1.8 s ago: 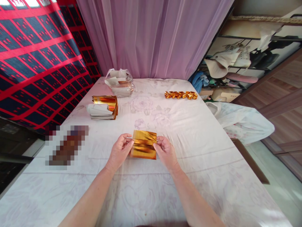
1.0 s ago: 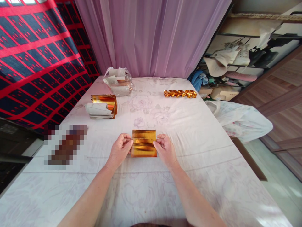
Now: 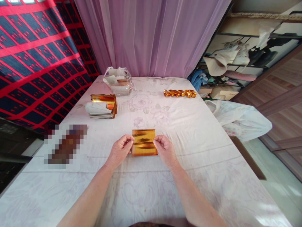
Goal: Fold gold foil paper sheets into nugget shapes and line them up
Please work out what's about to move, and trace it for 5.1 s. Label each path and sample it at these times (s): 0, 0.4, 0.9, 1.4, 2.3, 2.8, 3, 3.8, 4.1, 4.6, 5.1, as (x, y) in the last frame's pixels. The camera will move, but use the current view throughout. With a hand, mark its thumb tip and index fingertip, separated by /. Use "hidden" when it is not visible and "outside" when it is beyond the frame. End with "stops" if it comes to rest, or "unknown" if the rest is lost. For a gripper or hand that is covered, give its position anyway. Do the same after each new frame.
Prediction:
left hand: (134, 142)/(134, 141) (135, 143)/(136, 142) (136, 143)/(139, 142) (147, 156)/(146, 145) (143, 151)/(145, 144) (138, 146)/(146, 139) (141, 149)/(146, 141) (152, 161)/(152, 149) stops
right hand: (154, 141)/(154, 141) (155, 141)/(153, 141) (156, 141)/(154, 141) (156, 141)/(154, 142) (156, 147)/(153, 147) (155, 143)/(156, 147) (155, 142)/(156, 148) (157, 141)/(156, 144) stops

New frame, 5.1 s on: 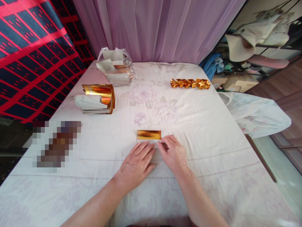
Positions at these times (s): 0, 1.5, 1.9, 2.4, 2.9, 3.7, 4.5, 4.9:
left hand: (155, 165)/(156, 151) (155, 165)/(155, 150) (155, 164)/(156, 150) (155, 164)/(156, 148) (154, 163)/(155, 148) (153, 161)/(155, 148) (150, 161)/(151, 148) (136, 160)/(139, 147)
right hand: (160, 141)/(160, 144) (161, 147)/(157, 142) (161, 147)/(157, 143) (160, 143)/(157, 143) (158, 144)/(158, 142) (162, 141)/(157, 139) (158, 142)/(155, 142) (159, 141)/(156, 142)

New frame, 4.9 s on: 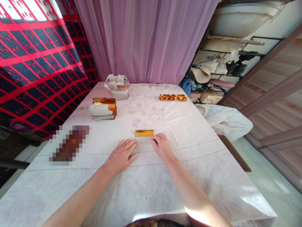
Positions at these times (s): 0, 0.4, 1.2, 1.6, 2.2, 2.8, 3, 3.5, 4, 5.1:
left hand: (136, 154)/(137, 145) (136, 154)/(136, 147) (137, 153)/(139, 144) (149, 151)/(149, 142) (137, 151)/(140, 144) (137, 152)/(139, 144) (137, 152)/(139, 144) (135, 148)/(136, 139) (136, 144)/(138, 136) (138, 148)/(139, 149)
right hand: (153, 139)/(151, 141) (149, 142)/(146, 138) (152, 151)/(150, 141) (153, 150)/(150, 141) (151, 149)/(150, 139) (147, 151)/(146, 140) (152, 150)/(151, 140) (153, 139)/(151, 134) (154, 141)/(152, 137) (156, 140)/(156, 136)

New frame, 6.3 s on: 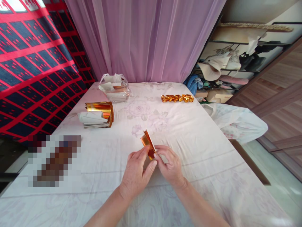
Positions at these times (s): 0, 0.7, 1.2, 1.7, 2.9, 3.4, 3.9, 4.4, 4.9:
gold foil paper sheet: (149, 145) (147, 147) (146, 154) (145, 154) (142, 154) (144, 151) stops
left hand: (155, 161)/(152, 148) (142, 153)/(145, 149) (138, 154)/(135, 139) (136, 155)/(129, 136) (134, 161)/(139, 152) (138, 160)/(142, 150) (135, 162)/(140, 155) stops
right hand: (157, 153)/(155, 155) (161, 154)/(159, 146) (156, 150)/(155, 149) (157, 149)/(156, 149) (152, 155)/(147, 151) (148, 158)/(145, 152) (148, 164)/(145, 152) (147, 163)/(142, 160) (147, 162)/(143, 162)

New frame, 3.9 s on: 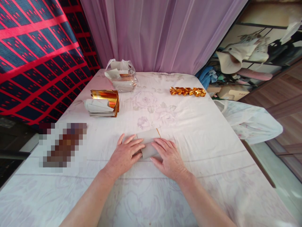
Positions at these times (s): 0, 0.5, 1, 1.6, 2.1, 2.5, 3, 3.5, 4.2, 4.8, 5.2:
left hand: (139, 153)/(145, 147) (139, 154)/(146, 148) (139, 153)/(145, 147) (139, 154)/(144, 147) (143, 158)/(145, 151) (143, 155)/(143, 154) (141, 147)/(142, 146) (141, 146)/(145, 145) (143, 147)/(145, 146) stops
right hand: (152, 157)/(150, 144) (152, 155)/(146, 152) (152, 155)/(148, 154) (161, 151)/(152, 149) (155, 154)/(149, 153) (158, 152)/(156, 153) (159, 147)/(158, 151) (159, 145)/(161, 151) (158, 144)/(162, 151) (158, 145)/(157, 146) (152, 148)/(157, 146)

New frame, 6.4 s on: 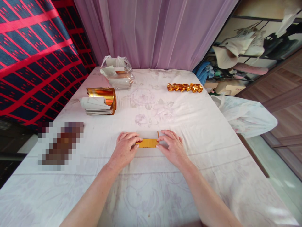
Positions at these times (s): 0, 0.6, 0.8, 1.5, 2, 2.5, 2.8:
left hand: (136, 144)/(142, 141) (134, 143)/(141, 141) (137, 144)/(143, 141) (139, 147)/(143, 142) (142, 144)/(145, 141) stops
right hand: (159, 144)/(157, 142) (159, 144)/(157, 141) (151, 150)/(147, 145) (159, 144)/(156, 138) (150, 146)/(146, 141) (151, 142)/(147, 143) (150, 144)/(147, 143)

